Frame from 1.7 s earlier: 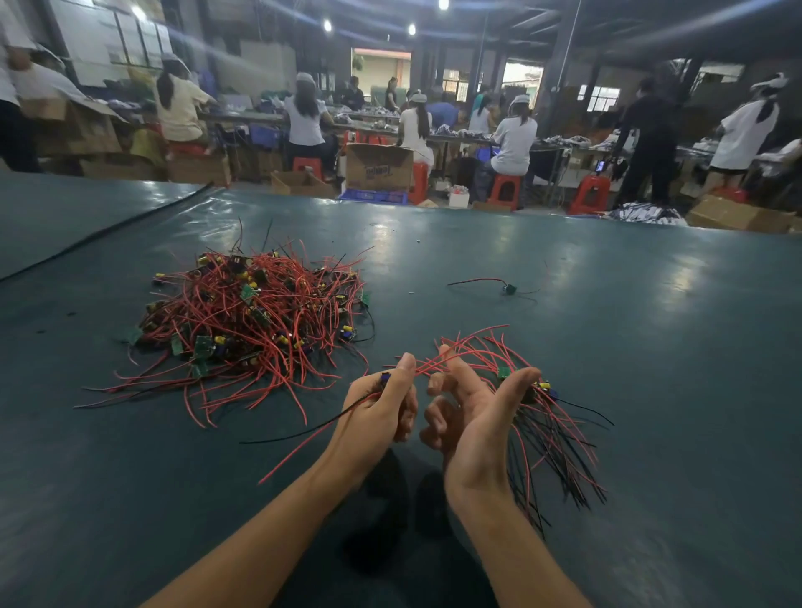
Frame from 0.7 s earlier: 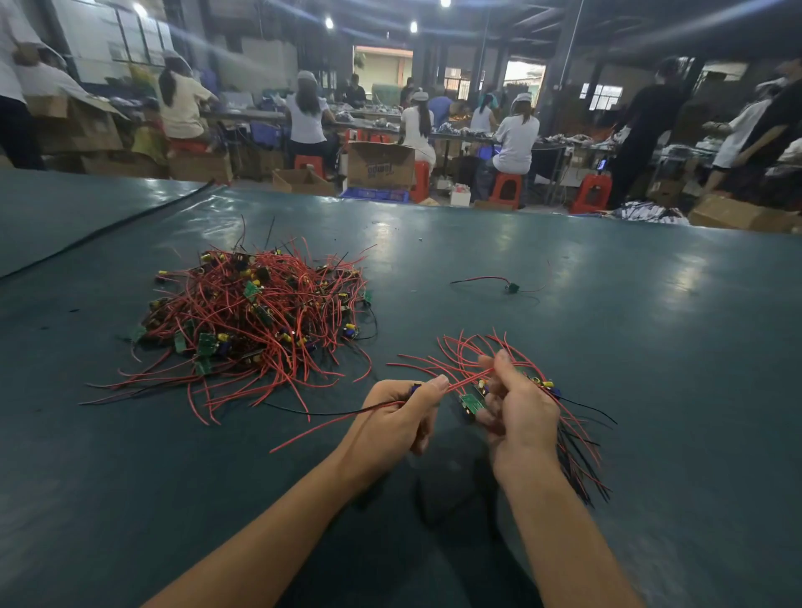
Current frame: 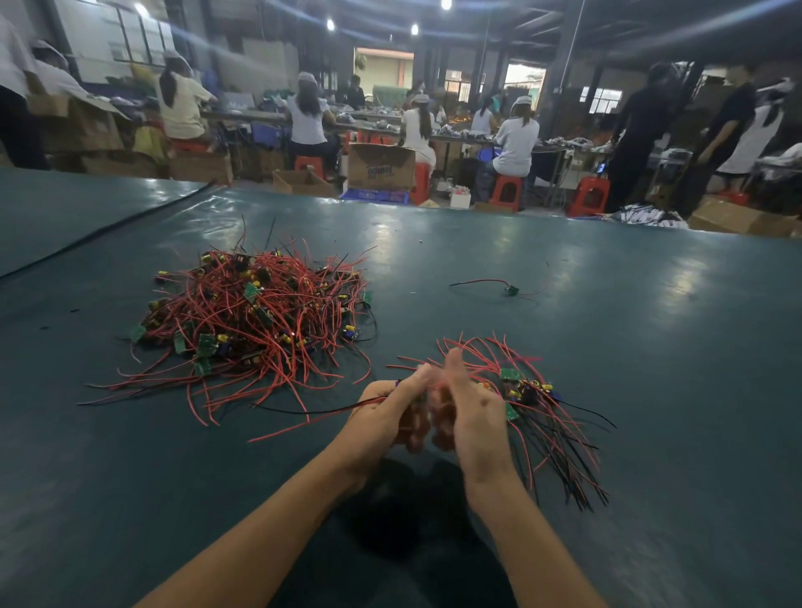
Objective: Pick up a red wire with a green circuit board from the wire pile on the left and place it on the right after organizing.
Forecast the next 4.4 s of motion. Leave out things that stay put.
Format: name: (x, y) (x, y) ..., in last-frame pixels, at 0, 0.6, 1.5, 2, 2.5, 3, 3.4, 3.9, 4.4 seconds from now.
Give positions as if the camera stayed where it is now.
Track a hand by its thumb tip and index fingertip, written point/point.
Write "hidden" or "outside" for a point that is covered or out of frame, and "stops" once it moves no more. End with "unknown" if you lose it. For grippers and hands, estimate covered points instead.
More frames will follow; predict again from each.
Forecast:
green circuit board with red and black wires: (409, 389) (416, 392) (476, 409) hidden hidden hidden hidden hidden hidden
green circuit board with red and black wires: hidden hidden hidden hidden hidden hidden (293, 342) (348, 316) (418, 390)
left hand: (440, 365)/(430, 426) (434, 369)/(453, 405) (347, 370)/(316, 314) (304, 344)/(281, 311) (298, 337)/(278, 305) (304, 336)/(292, 314) (305, 351)/(290, 323) (352, 344)/(359, 333) (406, 423)/(413, 421)
right hand: (451, 352)/(409, 385) (429, 367)/(415, 380) (453, 384)/(455, 372) (419, 399)/(413, 391) (421, 401)/(414, 391) (421, 402)/(412, 394) (418, 403)/(411, 395) (418, 388)/(411, 392) (427, 372)/(418, 396)

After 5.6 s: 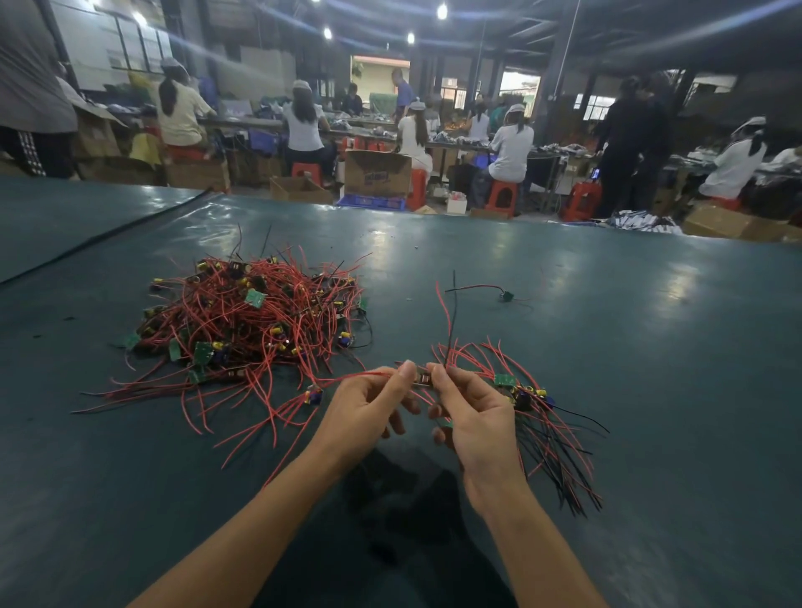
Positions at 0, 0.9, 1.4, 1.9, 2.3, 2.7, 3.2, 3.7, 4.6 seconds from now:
green circuit board with red and black wires: (424, 376) (408, 394) (417, 395) (409, 389) (419, 398) (422, 405) (396, 364) (405, 387) (417, 386)
left hand: (413, 359)/(432, 390) (433, 387)/(435, 415) (418, 379)/(425, 408) (414, 372)/(422, 407) (423, 387)/(423, 423) (431, 395)/(427, 425) (398, 355)/(412, 360) (413, 354)/(437, 402) (441, 375)/(426, 421)
right hand: (429, 367)/(420, 367) (433, 382)/(408, 392) (501, 363)/(487, 360) (462, 353)/(447, 372) (426, 373)/(415, 386) (508, 360)/(494, 367) (495, 342)/(494, 338) (434, 361)/(411, 390) (434, 369)/(416, 378)

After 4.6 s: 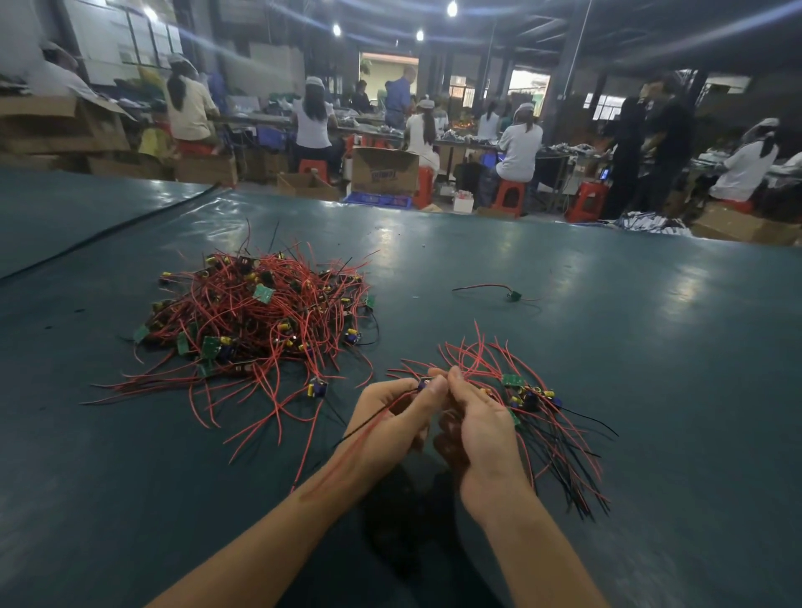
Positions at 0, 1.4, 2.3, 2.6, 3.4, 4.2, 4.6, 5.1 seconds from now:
green circuit board with red and black wires: (425, 385) (428, 388) (438, 390) (494, 386) (492, 400) hidden hidden hidden
green circuit board with red and black wires: hidden hidden hidden hidden hidden (417, 404) (422, 380) (431, 373)
left hand: (449, 374)/(433, 420) (440, 372)/(425, 439) (466, 411)/(462, 418) (447, 415)/(441, 421) (333, 360)/(328, 381) (444, 391)/(445, 381) (434, 397)/(435, 359) (433, 393)/(419, 377)
right hand: (441, 367)/(424, 376) (436, 366)/(415, 381) (446, 368)/(429, 389) (498, 358)/(476, 378) (474, 392)/(485, 372) (402, 410)/(401, 424) (470, 355)/(454, 357) (429, 374)/(424, 358)

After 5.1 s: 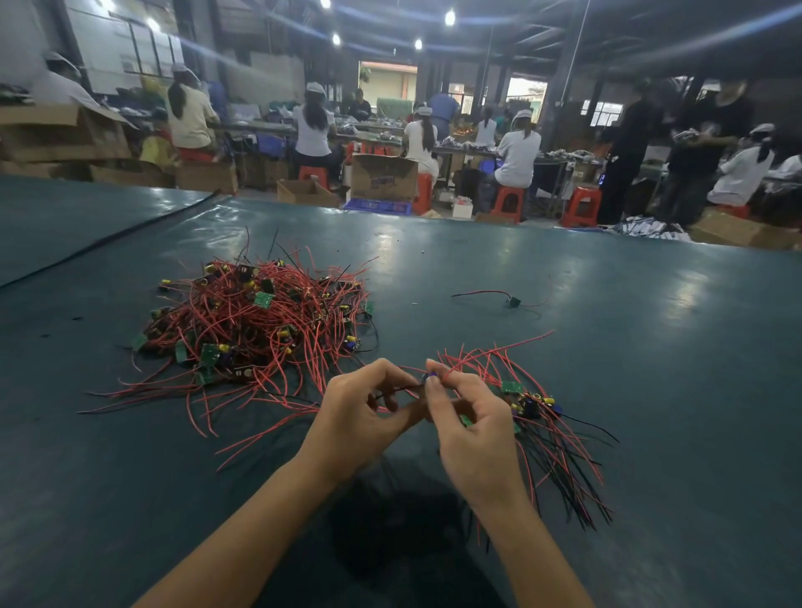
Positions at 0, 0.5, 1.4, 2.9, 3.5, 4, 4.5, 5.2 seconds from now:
green circuit board with red and black wires: (430, 380) (426, 392) (412, 387) (413, 397) (410, 402) (373, 365) (406, 403) (429, 382)
left hand: (431, 401)/(418, 384) (372, 330)/(407, 333) (396, 353)/(411, 409) (425, 385)/(404, 445) (425, 385)/(432, 431) (387, 363)/(391, 372) (424, 383)/(448, 418) (449, 400)/(436, 416)
right hand: (428, 381)/(423, 365) (430, 379)/(419, 383) (455, 370)/(432, 383) (419, 382)/(408, 407) (525, 362)/(506, 366) (497, 348)/(472, 374) (429, 372)/(413, 417) (444, 371)/(436, 383)

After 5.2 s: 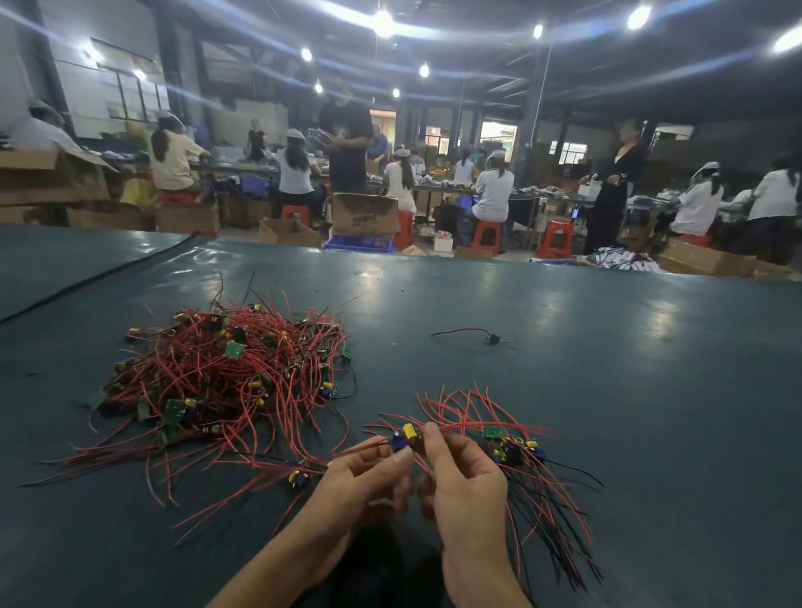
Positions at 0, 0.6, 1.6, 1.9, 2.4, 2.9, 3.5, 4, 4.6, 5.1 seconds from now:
green circuit board with red and black wires: (405, 438) (399, 449) (388, 441) (390, 439) (477, 420) (487, 440) (489, 439) hidden hidden hidden
green circuit board with red and black wires: (298, 479) (298, 479) (298, 479) (298, 479) (298, 479) (323, 476) (349, 473) (381, 423) (405, 432) (422, 436)
left hand: (426, 458)/(413, 475) (399, 439)/(384, 485) (397, 441)/(376, 483) (409, 442)/(397, 479) (422, 454)/(431, 476) (346, 443)/(351, 438) (338, 464)/(350, 446) (370, 436)/(374, 420) (390, 440)/(389, 433) (388, 454)/(392, 443)
right hand: (421, 424)/(412, 437) (490, 413)/(483, 417) (474, 407)/(461, 417) (400, 430)/(384, 457) (492, 405)/(467, 416) (495, 413)/(482, 448) (466, 430)/(484, 408) (406, 446)/(407, 419) (394, 447)/(398, 420) (410, 442)/(419, 426)

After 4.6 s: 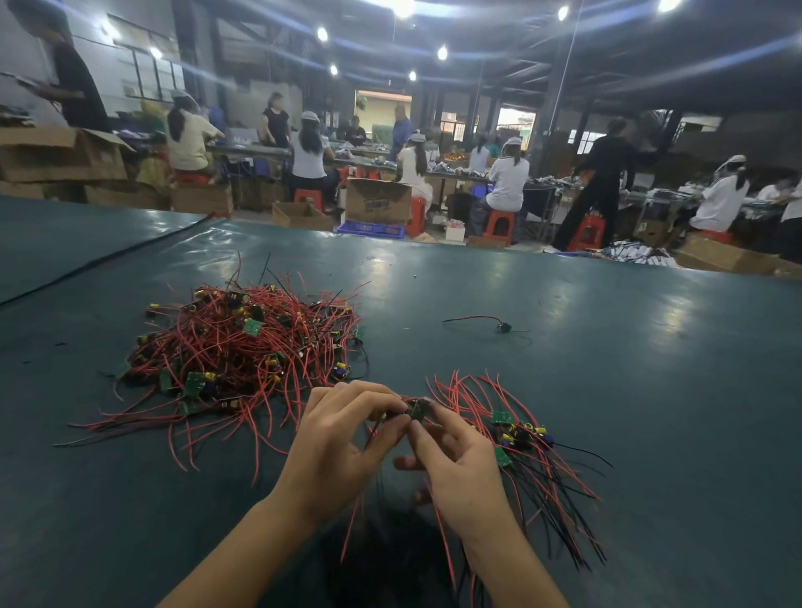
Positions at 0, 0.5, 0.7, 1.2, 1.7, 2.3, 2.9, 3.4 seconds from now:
green circuit board with red and black wires: (419, 409) (435, 414) (469, 399) (489, 390) (425, 412) (408, 391) (410, 413) (402, 415)
green circuit board with red and black wires: hidden (395, 484) (392, 479) (358, 462) (314, 440) stops
left hand: (404, 416)/(403, 410) (400, 431)/(404, 421) (420, 475)/(418, 460) (359, 416)/(366, 402) (405, 392)/(426, 382) (380, 380)/(410, 374) (418, 403)/(421, 422) (423, 408)/(418, 449)
right hand: (406, 424)/(411, 399) (421, 420)/(431, 406) (449, 408)/(458, 399) (466, 397)/(480, 386) (410, 418)/(408, 393) (435, 401)/(395, 433) (450, 397)/(420, 436) (429, 404)/(400, 428)

